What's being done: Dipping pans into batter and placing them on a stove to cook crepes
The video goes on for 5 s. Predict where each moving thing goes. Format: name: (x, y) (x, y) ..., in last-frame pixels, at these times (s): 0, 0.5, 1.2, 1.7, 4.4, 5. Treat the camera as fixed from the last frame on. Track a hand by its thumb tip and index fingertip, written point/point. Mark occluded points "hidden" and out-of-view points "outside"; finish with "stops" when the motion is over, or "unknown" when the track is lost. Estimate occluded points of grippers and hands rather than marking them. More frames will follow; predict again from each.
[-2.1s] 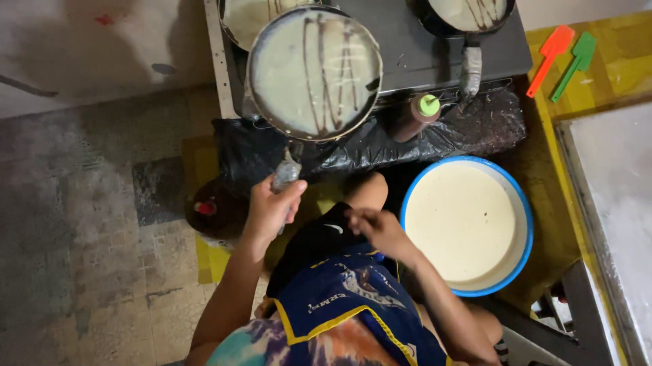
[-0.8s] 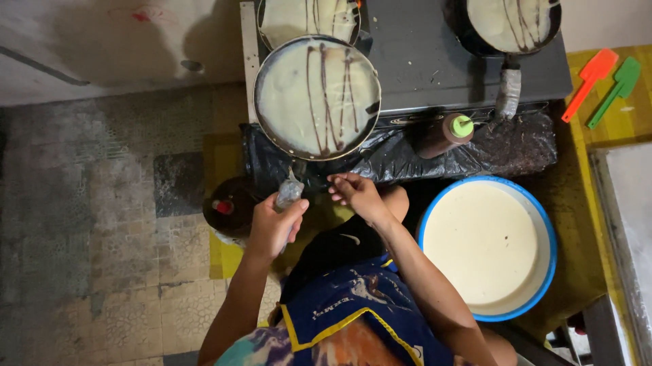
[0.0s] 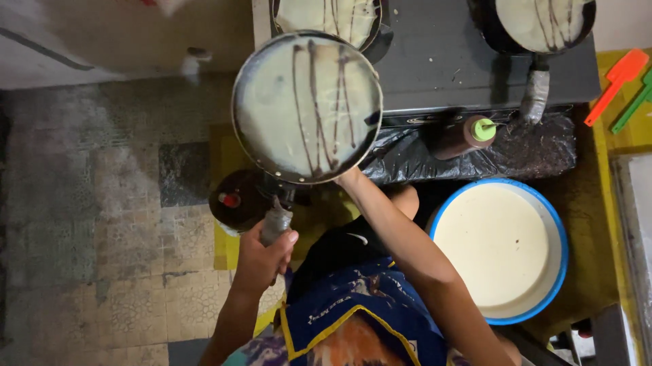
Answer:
frying pan with wrapped handle: (308, 108) (245, 98) (241, 100) (222, 92) hidden (329, 41)
frying pan with wrapped handle: (326, 14) (328, 20) (329, 18) (332, 15) outside (558, 149)
chocolate squeeze bottle with green cap: (466, 137) (466, 137) (466, 137) (466, 137) (466, 137) (485, 162)
left hand: (297, 231)/(290, 242) (266, 224)/(265, 233) (262, 218)/(261, 229) (251, 205)/(254, 225) (443, 217)/(430, 218) (446, 260)/(431, 246)
right hand: (322, 136)/(315, 140) (306, 107)/(300, 113) (306, 106)/(299, 113) (297, 87)/(289, 96) outside (471, 219)/(447, 240)

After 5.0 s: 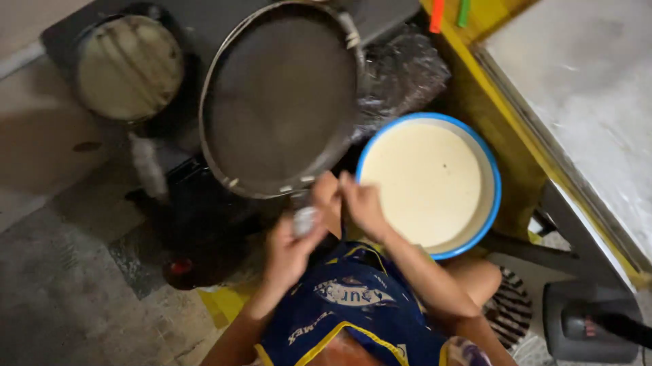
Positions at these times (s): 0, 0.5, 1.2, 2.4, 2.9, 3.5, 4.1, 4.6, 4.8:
frying pan with wrapped handle: (282, 99) (248, 128) (431, 204) (422, 150) (445, 170) (399, 180) (419, 161) (424, 152) (417, 152)
chocolate squeeze bottle with green cap: (332, 120) (354, 130) (497, 268) (325, 108) stops
ladle with green handle: (427, 263) (427, 263) (427, 263) (427, 263) (427, 263) (457, 239) (491, 243) (497, 207) (506, 191)
left hand: (330, 227)/(316, 220) (265, 226)/(263, 228) (379, 260)/(366, 266) (362, 247)/(356, 247) (387, 246)/(374, 248) (349, 227)/(335, 227) (366, 204)/(347, 201) (383, 194)/(372, 204) (371, 197)/(368, 211)
right hand: (341, 177)/(337, 205) (348, 123)/(373, 104) (473, 262)/(503, 252) (541, 162)/(541, 164) (509, 322)/(546, 319) (470, 260)/(472, 256) (536, 298)/(540, 277) (529, 269)/(535, 242) (534, 255)/(545, 229)

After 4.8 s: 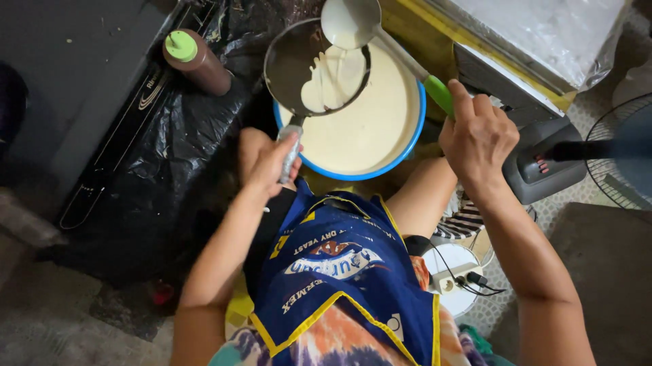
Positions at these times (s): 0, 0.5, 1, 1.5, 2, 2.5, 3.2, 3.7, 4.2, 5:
frying pan with wrapped handle: (317, 67) (341, 57) (372, 103) (389, 98) (341, 84) (355, 100) (316, 78) outside outside outside
ladle with green handle: (405, 61) (390, 112) (406, 99) (414, 95) (443, 106) (394, 159) (389, 171) stops
left hand: (295, 135)/(301, 150) (328, 138)/(332, 151) (334, 161)/(325, 169) (338, 167)/(329, 177) (306, 151)/(288, 147) (292, 152)/(280, 141) (307, 150)/(306, 160) (274, 37)/(280, 66) outside outside
right hand: (456, 114)/(453, 82) (448, 162)/(445, 136) (444, 155)/(449, 131) (452, 157)/(457, 129) (468, 162)/(478, 146) (412, 187)/(414, 174) (349, 122)/(363, 122) outside (473, 1)/outside (593, 56)/(635, 23)

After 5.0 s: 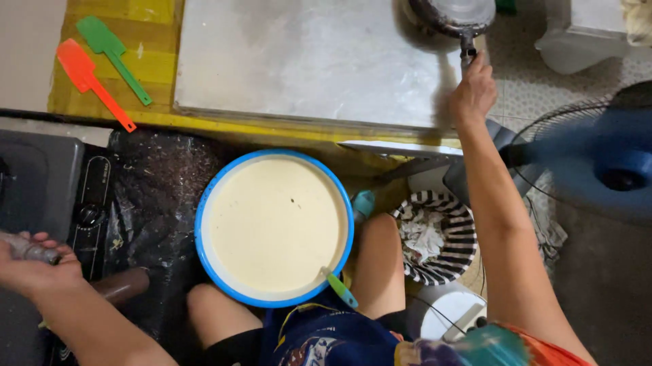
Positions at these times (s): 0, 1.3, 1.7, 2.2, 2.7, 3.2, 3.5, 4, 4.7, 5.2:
frying pan with wrapped handle: (20, 247) outside outside outside outside outside outside outside hidden hidden
frying pan with wrapped handle: (453, 10) (209, 108) outside (166, 286) (248, 262) (32, 340) (26, 356) (213, 250) (229, 240) (223, 243)
chocolate squeeze bottle with green cap: (114, 288) (114, 288) (114, 288) (227, 285) (313, 270) (150, 239) (114, 246) (105, 262) stops
ladle with green handle: (336, 284) (336, 284) (336, 284) (336, 284) (336, 284) (336, 284) (336, 284) (336, 284) (336, 284) (317, 237)
left hand: (2, 246)/(22, 238) (310, 240)/(275, 205) outside (205, 362)/outside (259, 339)/(260, 352) outside outside outside (242, 326)/(236, 333) (230, 318)/(222, 328)
right hand: (468, 86)/(485, 50) (322, 173)/(313, 183) (131, 288)/(114, 223) (220, 317)/(213, 257) (290, 285)/(301, 235) (147, 251)/(143, 211) (117, 269)/(98, 226) (296, 192)/(303, 187) (391, 231)/(406, 218) (347, 234)/(345, 232)

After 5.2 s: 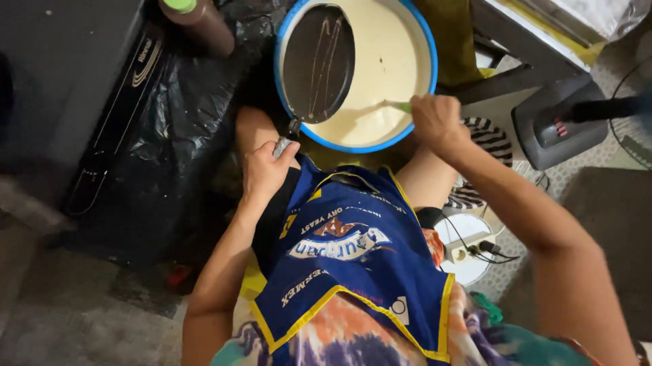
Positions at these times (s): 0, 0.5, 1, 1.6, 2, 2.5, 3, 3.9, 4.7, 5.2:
frying pan with wrapped handle: (318, 63) (334, 48) (329, 29) (323, 16) (381, 60) (386, 54) (377, 55) (354, 57) (271, 26) (294, 62)
ladle with green handle: (401, 106) (441, 91) (407, 62) (400, 51) (419, 60) (455, 61) (430, 107) (391, 147) hidden hidden
left hand: (296, 144)/(280, 153) (291, 115)/(270, 125) (304, 94)/(302, 115) (330, 117)/(334, 130) (347, 108)/(340, 129) (340, 132)/(336, 144) (304, 119)/(287, 113) (308, 131)/(291, 133) (274, 153)/(273, 157) (248, 217)/(250, 219)
right hand: (424, 119)/(421, 118) (495, 113)/(499, 94) (460, 110)/(460, 77) (459, 112)/(460, 78) (457, 118)/(466, 94) (484, 128)/(497, 103) (453, 138)/(465, 126) (406, 156)/(409, 147) outside/(42, 178) (4, 197)/(57, 181)

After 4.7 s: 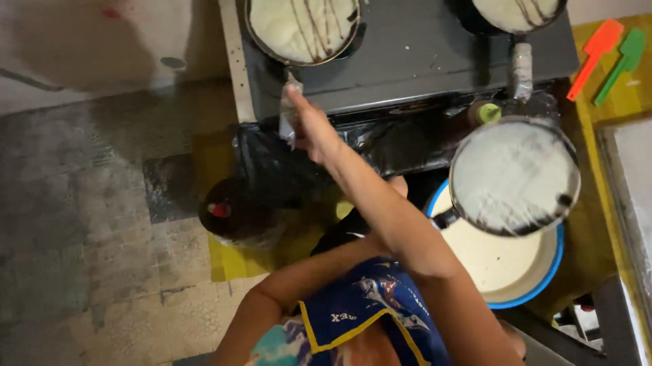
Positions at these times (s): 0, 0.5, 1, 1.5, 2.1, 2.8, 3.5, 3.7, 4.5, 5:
frying pan with wrapped handle: (517, 8) (517, 8) (517, 8) (517, 8) (517, 8) (568, 11) (515, 8) stops
frying pan with wrapped handle: (514, 176) (507, 206) (489, 214) (484, 210) (496, 229) (517, 230) (520, 205) (526, 208) (407, 87) (476, 81)
left hand: (422, 230)/(410, 228) (355, 244)/(349, 245) (417, 247)/(406, 250) (415, 260)/(402, 263) (435, 257)/(417, 263) (454, 260)/(434, 260) (462, 242)/(432, 256) (461, 256)/(436, 255) (391, 204)/(374, 206) (228, 194)/(212, 202)
right hand: (279, 77)/(299, 101) (291, 97)/(297, 108) (285, 98)/(284, 106) (301, 106)/(315, 110) (535, 75)/(514, 86) (581, 22)/(554, 40) (562, 144)/(560, 147) (546, 254)/(530, 259) (365, 203)/(370, 201) (464, 209)/(449, 190)

